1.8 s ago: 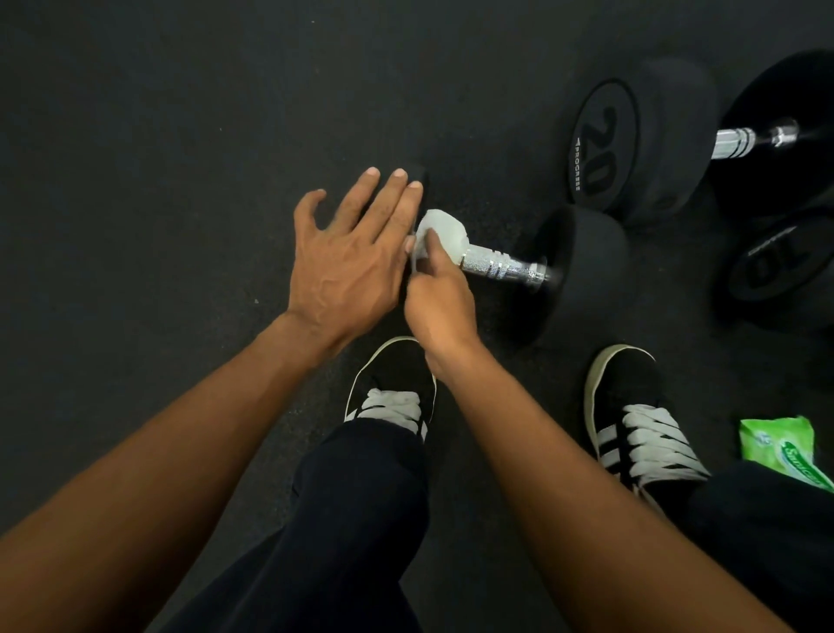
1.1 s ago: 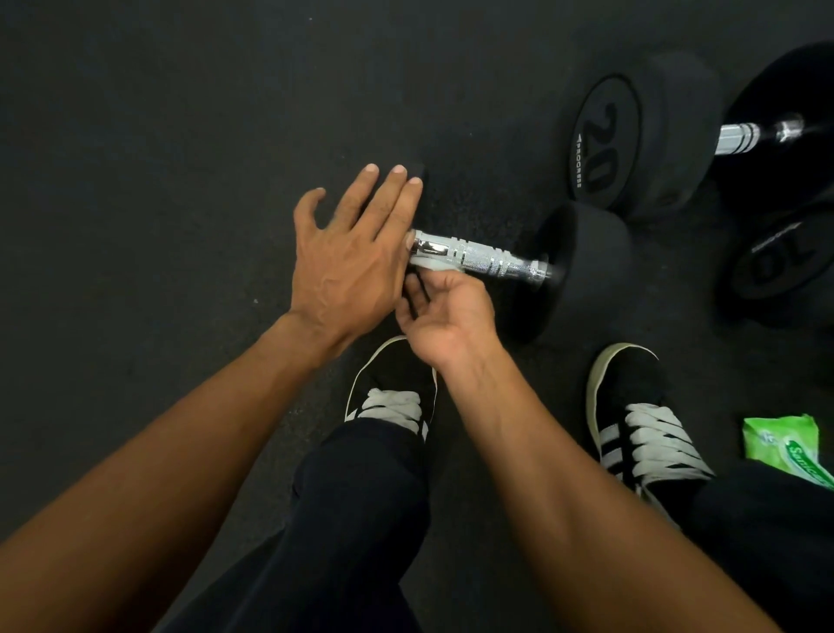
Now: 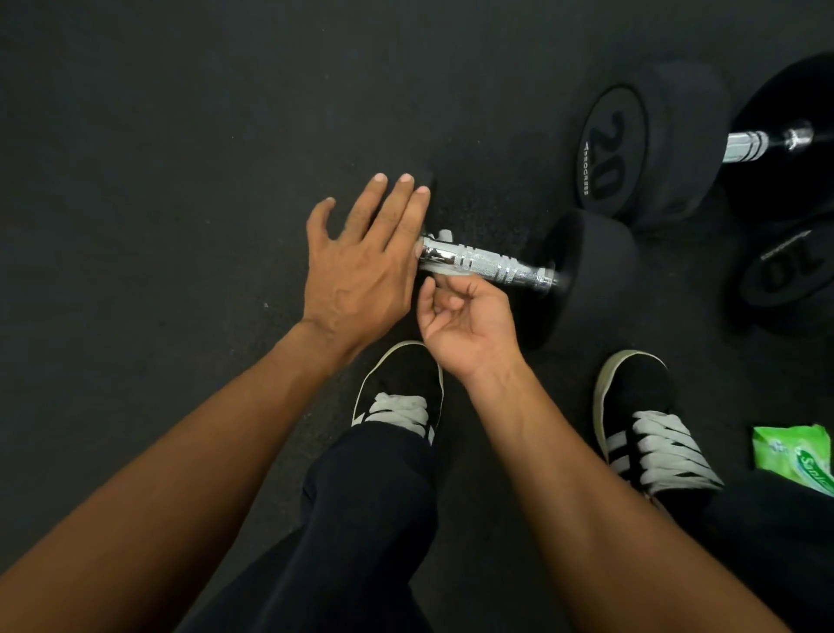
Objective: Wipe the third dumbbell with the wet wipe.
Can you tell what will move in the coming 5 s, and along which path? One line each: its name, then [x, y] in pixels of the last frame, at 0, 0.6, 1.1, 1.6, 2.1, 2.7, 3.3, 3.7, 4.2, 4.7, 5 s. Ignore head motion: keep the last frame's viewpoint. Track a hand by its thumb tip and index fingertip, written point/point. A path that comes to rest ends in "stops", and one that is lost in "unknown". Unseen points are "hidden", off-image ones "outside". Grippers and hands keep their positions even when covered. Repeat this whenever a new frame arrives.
white wet wipe: [446, 268] [476, 278] [481, 280] [486, 268] [478, 259] [476, 255] [472, 245] [473, 238] [502, 249] [499, 245] [493, 258]
right hand: [440, 277]/[438, 264] [466, 286]/[465, 267] [466, 294]/[468, 263] [474, 288]/[467, 274] [482, 282]/[483, 247] [456, 299]/[482, 240] [472, 262]/[492, 250] [486, 260]/[480, 254] [480, 235]/[493, 255] [504, 225]/[494, 225] [499, 242]/[497, 253]

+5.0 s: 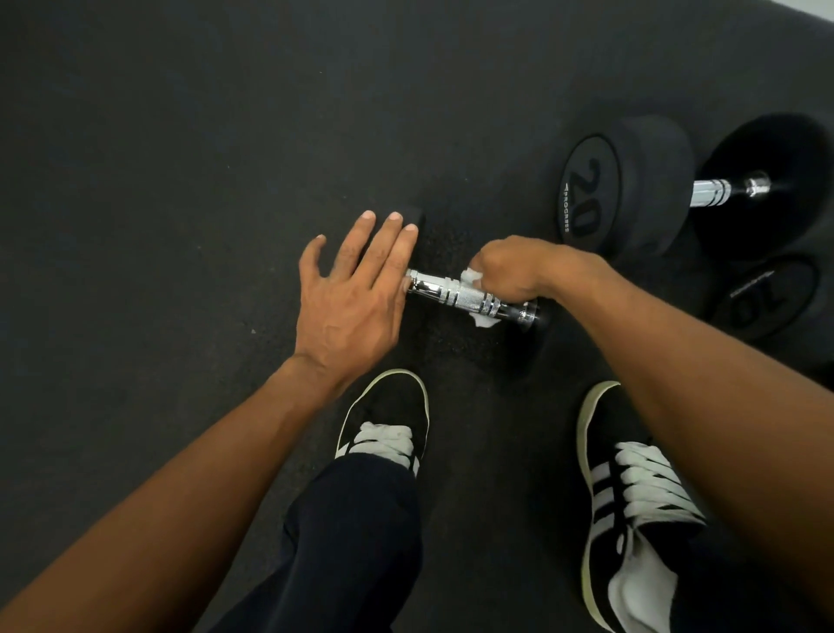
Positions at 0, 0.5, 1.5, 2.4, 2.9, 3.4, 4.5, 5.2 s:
white wet wipe: [478, 290] [492, 300] hidden hidden [505, 291] [519, 313] [509, 317] [507, 288]
right hand: [484, 275]/[482, 286] [500, 275]/[508, 292] [495, 297]/[499, 296] [479, 287]/[499, 285] [465, 326]/[506, 298] [473, 322]/[479, 312] [461, 322]/[464, 304] [451, 346]/[507, 295]

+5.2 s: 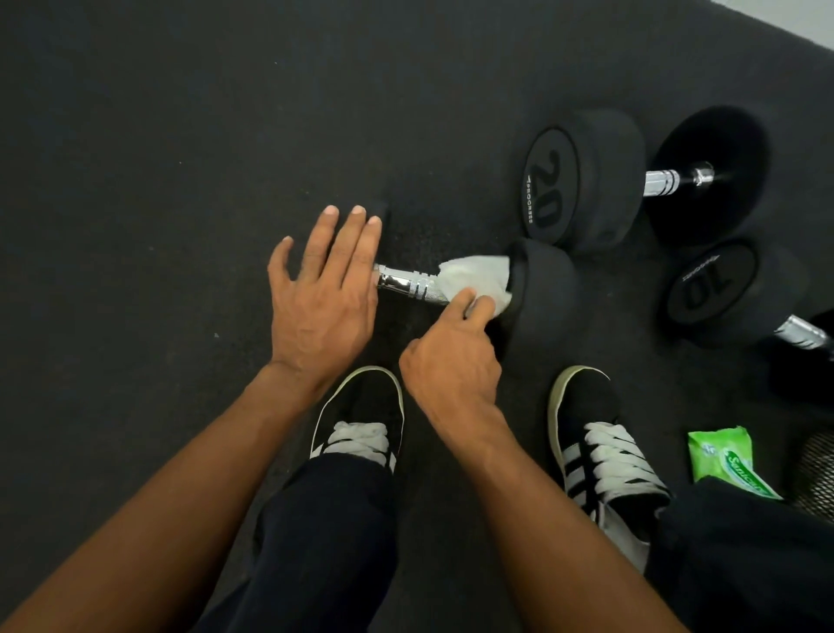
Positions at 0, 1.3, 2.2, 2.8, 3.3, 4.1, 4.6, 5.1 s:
white wet wipe: [474, 281] [461, 291] [464, 291] [468, 295] [447, 308] [461, 298] [449, 301] [414, 297]
right hand: [423, 340]/[475, 287] [458, 306]/[463, 295] [417, 348]/[468, 282] [418, 322]/[472, 294] [451, 295]/[458, 287] [507, 271]/[460, 282] [488, 270]/[452, 275] [462, 273]/[399, 277]

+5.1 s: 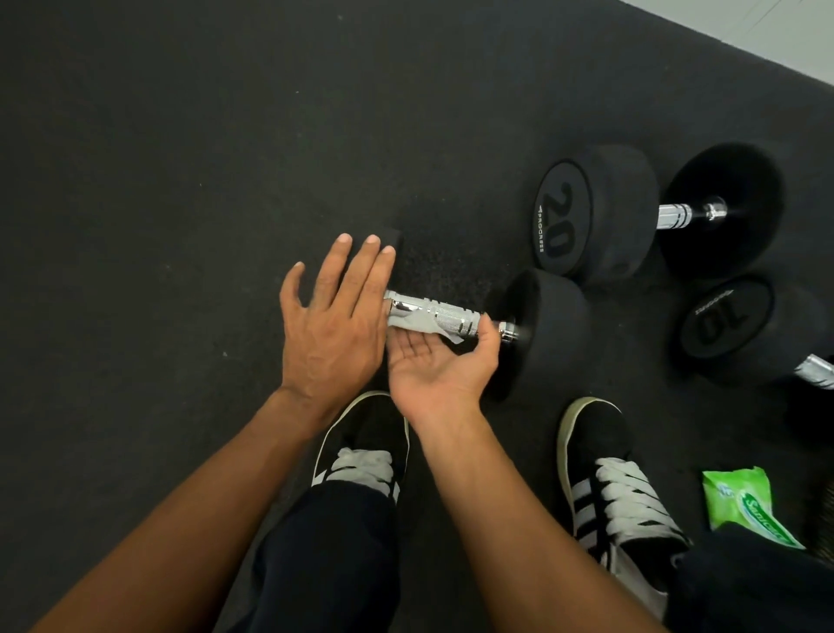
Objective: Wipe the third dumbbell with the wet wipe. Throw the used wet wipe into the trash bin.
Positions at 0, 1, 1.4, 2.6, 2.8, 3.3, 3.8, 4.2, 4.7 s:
white wet wipe: [424, 324] [468, 326] [478, 328] [448, 328] [466, 326] [591, 351] [681, 340] [759, 450] hidden
left hand: [376, 295]/[375, 248] [373, 294]/[375, 243] [375, 295]/[377, 246] [425, 302]/[403, 300] [459, 323]/[454, 315] [567, 312]/[555, 296] [624, 380]/[665, 308] [698, 436]/[771, 455] unknown
right hand: [472, 302]/[410, 303] [485, 340]/[469, 321] [467, 340]/[473, 323] [472, 304]/[446, 304] [467, 334]/[463, 295] [628, 346]/[600, 292] [745, 407]/[728, 325] outside/[807, 398] unknown

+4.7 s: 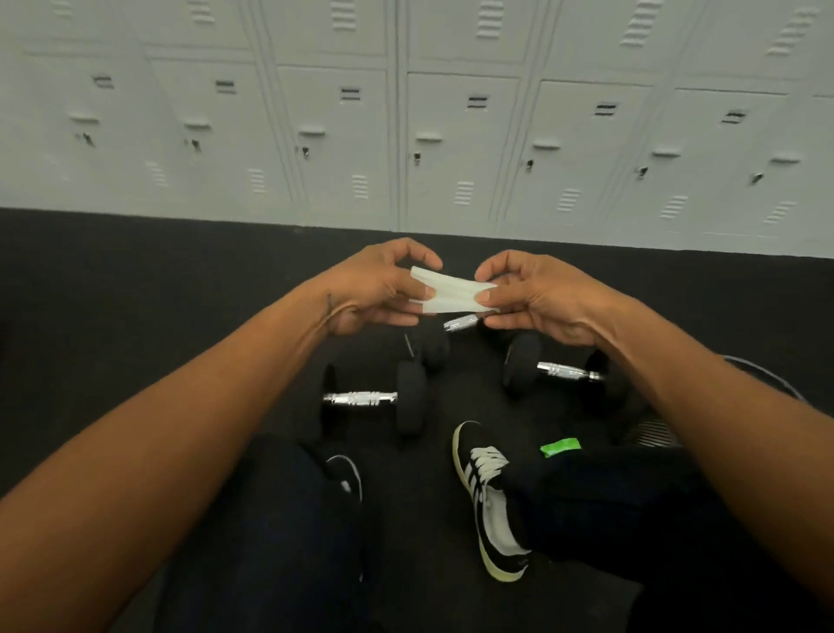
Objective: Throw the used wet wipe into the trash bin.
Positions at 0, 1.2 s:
white wet wipe: [451, 292] [761, 359]
left hand: [432, 295]/[439, 268] [736, 352]/[747, 342]
right hand: [477, 303]/[476, 280] [790, 364]/[786, 356]

